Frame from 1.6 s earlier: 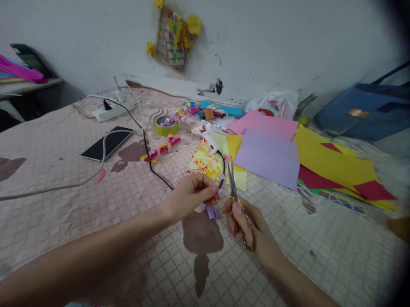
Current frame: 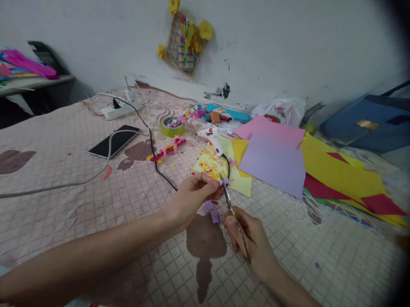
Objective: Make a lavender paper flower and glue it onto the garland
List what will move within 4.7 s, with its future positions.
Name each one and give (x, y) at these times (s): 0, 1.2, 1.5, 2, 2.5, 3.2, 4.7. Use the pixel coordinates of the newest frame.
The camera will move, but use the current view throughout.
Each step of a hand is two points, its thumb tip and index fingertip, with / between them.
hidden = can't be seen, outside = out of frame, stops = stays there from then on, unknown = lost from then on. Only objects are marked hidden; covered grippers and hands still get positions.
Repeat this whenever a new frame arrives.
gold-handled scissors: (231, 211) (233, 212) (233, 212) (240, 210) (246, 202) stops
small lavender paper piece: (221, 182) (221, 184) (218, 184) (209, 175) hidden hidden hidden
small lavender paper piece: hidden hidden hidden hidden hidden (217, 216) (231, 214)
left hand: (223, 182)/(217, 187) (223, 185)/(217, 187) (222, 186)/(217, 187) (210, 177)/(205, 177) (191, 171)/(189, 173) (216, 217)/(226, 217) (235, 218)/(227, 219)
right hand: (224, 217)/(230, 233) (227, 218)/(232, 236) (228, 218)/(234, 237) (238, 212)/(236, 232) (244, 205)/(239, 223) (247, 202)/(240, 219) (234, 212)/(236, 221)

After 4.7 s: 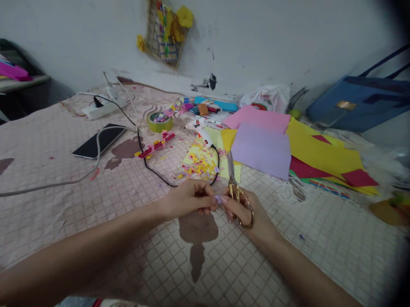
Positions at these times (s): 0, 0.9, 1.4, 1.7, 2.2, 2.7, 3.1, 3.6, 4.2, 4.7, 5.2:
gold-handled scissors: (233, 188) (225, 199) (224, 199) (224, 199) (230, 191) (231, 190) (236, 189) (234, 189) (230, 190) (224, 199) (224, 199)
small lavender paper piece: (218, 200) (207, 173) (208, 173) (207, 173) (217, 188) (220, 203) (220, 195) (219, 197) (213, 181) (209, 174) (209, 174)
left hand: (222, 202)/(216, 205) (208, 171)/(204, 176) (208, 171)/(203, 176) (208, 171)/(203, 175) (217, 187)/(215, 187) (222, 199)/(225, 197) (222, 200)/(217, 204) (221, 196)/(217, 201) (214, 180)/(210, 184) (209, 175)/(206, 178) (210, 175)/(206, 178)
right hand: (221, 197)/(224, 205) (219, 203)/(223, 219) (218, 203)/(228, 219) (218, 202)/(228, 219) (230, 189)/(222, 204) (224, 204)/(231, 212) (223, 196)/(224, 202) (222, 197)/(222, 203) (230, 192)/(223, 208) (219, 201)/(227, 219) (218, 203)/(222, 219)

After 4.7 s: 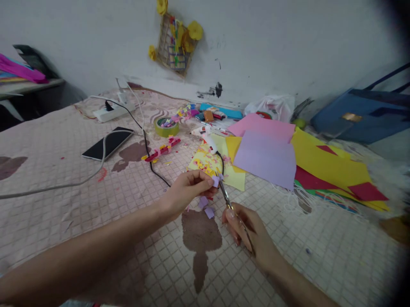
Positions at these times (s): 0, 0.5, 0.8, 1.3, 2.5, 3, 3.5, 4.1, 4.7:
gold-handled scissors: (229, 207) (230, 208) (230, 208) (230, 207) (230, 208) (229, 209) (232, 205) (240, 197) (238, 198)
small lavender paper piece: (215, 182) (215, 182) (215, 182) (215, 182) (214, 181) (214, 182) (215, 184) (227, 202) (223, 207)
left hand: (216, 182)/(212, 185) (216, 182)/(212, 186) (216, 182)/(212, 185) (216, 182)/(212, 185) (215, 183)/(211, 186) (215, 183)/(211, 186) (217, 185)/(213, 188) (225, 201)/(230, 192) (227, 206)/(225, 207)
right hand: (225, 209)/(232, 228) (224, 211)/(227, 228) (223, 211)/(227, 227) (224, 212)/(230, 228) (222, 212)/(233, 231) (223, 214)/(230, 230) (229, 207)/(226, 223) (229, 207)/(239, 222) (224, 211)/(225, 213)

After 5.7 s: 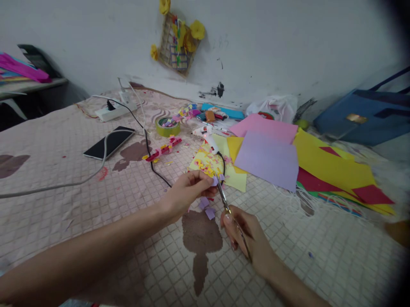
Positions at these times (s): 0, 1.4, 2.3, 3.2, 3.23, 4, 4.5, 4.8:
gold-handled scissors: (228, 211) (229, 212) (229, 210) (229, 210) (229, 210) (229, 210) (245, 196) (238, 201)
small lavender paper piece: (215, 182) (215, 181) (216, 180) (216, 181) (216, 181) (216, 181) (223, 194) (225, 212)
left hand: (216, 180)/(212, 184) (217, 180)/(212, 184) (217, 182)/(213, 185) (217, 183)/(215, 187) (217, 183)/(215, 187) (217, 182)/(214, 187) (225, 195)/(220, 200) (226, 215)/(224, 219)
right hand: (222, 215)/(225, 230) (223, 215)/(229, 234) (225, 213)/(229, 230) (223, 214)/(227, 230) (223, 214)/(227, 230) (223, 212)/(226, 230) (231, 202)/(233, 211) (225, 213)/(228, 218)

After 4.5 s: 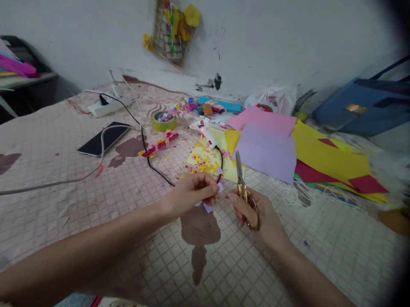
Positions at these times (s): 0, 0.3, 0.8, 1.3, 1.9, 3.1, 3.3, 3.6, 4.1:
gold-handled scissors: (242, 188) (235, 194) (240, 190) (232, 201) stops
small lavender paper piece: (220, 188) (223, 205) (223, 198) (213, 175) stops
left hand: (222, 188)/(217, 193) (223, 208)/(221, 212) (227, 201)/(223, 204) (214, 175)/(211, 180) stops
right hand: (228, 195)/(230, 204) (223, 206)/(225, 211) (225, 201)/(228, 208) (227, 204)/(230, 220) (222, 208)/(234, 222) (226, 205)/(230, 221) (225, 205)/(229, 221) (225, 205)/(230, 221) (224, 205)/(232, 221)

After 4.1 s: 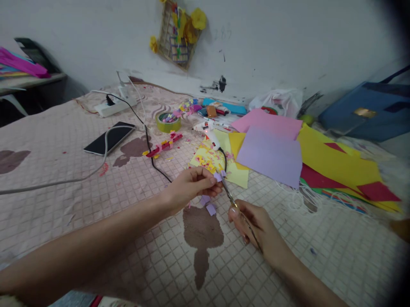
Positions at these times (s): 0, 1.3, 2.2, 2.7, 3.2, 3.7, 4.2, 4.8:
left hand: (219, 180)/(215, 183) (216, 177)/(212, 179) (216, 175)/(212, 178) (217, 176)/(213, 180) (217, 176)/(213, 179) (216, 172)/(213, 177) (217, 177)/(213, 179) (216, 181)/(211, 182)
right hand: (228, 208)/(236, 225) (224, 215)/(240, 229) (227, 210)/(236, 228) (227, 210)/(233, 227) (226, 212)/(230, 227) (226, 210)/(232, 228) (226, 210)/(232, 228) (233, 208)/(228, 226)

